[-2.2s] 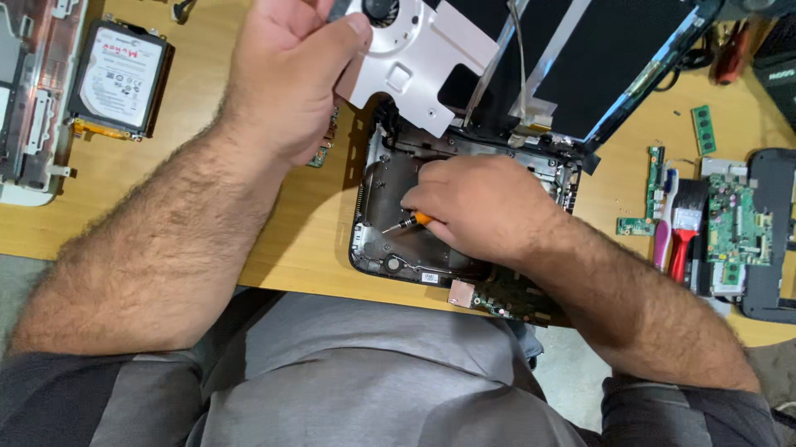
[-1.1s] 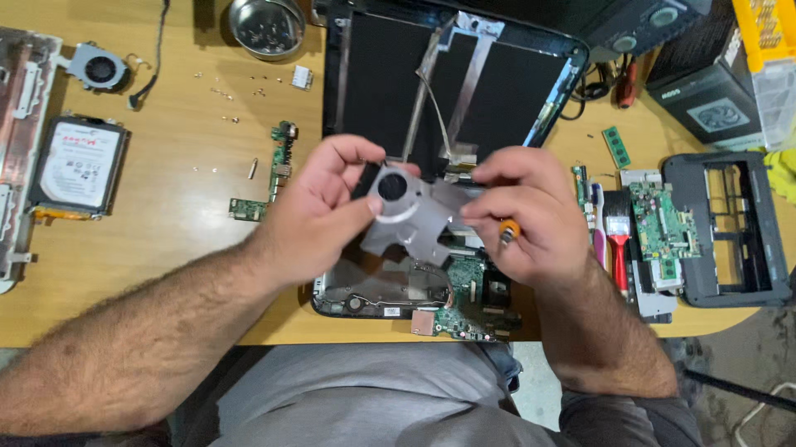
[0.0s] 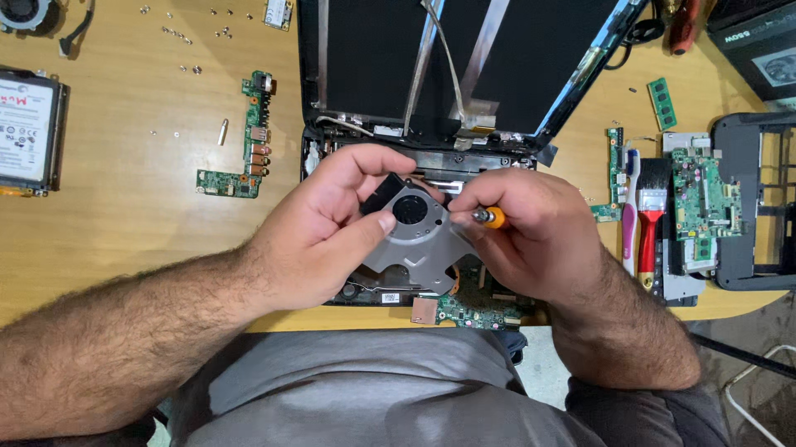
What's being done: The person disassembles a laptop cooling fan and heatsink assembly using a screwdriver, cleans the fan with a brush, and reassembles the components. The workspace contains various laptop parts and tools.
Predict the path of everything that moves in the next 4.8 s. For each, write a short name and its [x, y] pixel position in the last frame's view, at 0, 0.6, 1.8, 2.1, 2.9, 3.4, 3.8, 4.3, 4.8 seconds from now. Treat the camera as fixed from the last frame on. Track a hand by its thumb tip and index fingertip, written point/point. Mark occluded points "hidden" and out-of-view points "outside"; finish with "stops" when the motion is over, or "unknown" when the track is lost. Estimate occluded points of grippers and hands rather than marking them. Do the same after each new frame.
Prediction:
orange-handled screwdriver: [493, 217] [491, 218] [474, 217] [468, 220] [471, 221] [469, 222] [470, 222] [461, 232] [514, 225]
left hand: [395, 216]/[415, 169] [399, 232]/[418, 185] [405, 245]/[427, 195] [406, 238]/[425, 190] stops
right hand: [455, 217]/[458, 211] [452, 222]/[456, 213] [435, 225]/[445, 216] [446, 214]/[439, 212] [441, 214]/[435, 204] [435, 215]/[438, 203] [442, 216]/[438, 207] [444, 210]/[429, 222] [478, 212]/[484, 217]

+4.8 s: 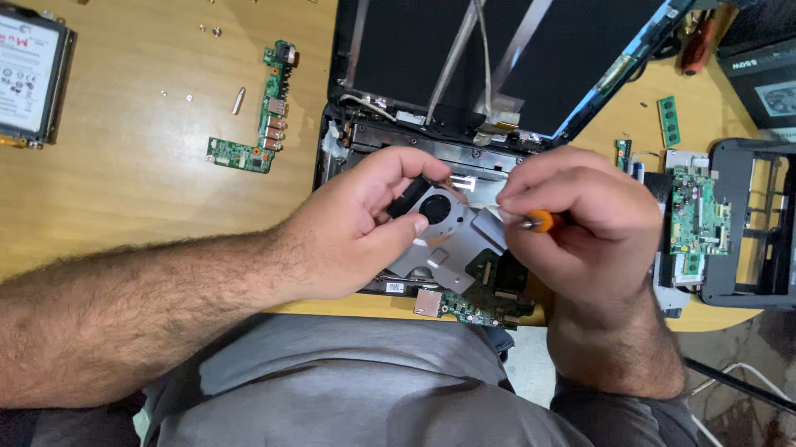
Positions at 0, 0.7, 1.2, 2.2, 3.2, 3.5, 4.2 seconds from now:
orange-handled screwdriver: [539, 221] [485, 229] [486, 224] [494, 222] [501, 218] [508, 217] [503, 209]
left hand: [422, 222]/[448, 175] [427, 235]/[452, 184] [430, 243]/[452, 187] [434, 236]/[453, 184] [428, 232]/[452, 180] stops
right hand: [501, 206]/[510, 211] [485, 211]/[474, 213] [487, 220]/[468, 205] [467, 213]/[469, 211] [467, 211]/[469, 206] [466, 218]/[473, 203] [467, 215]/[471, 199]

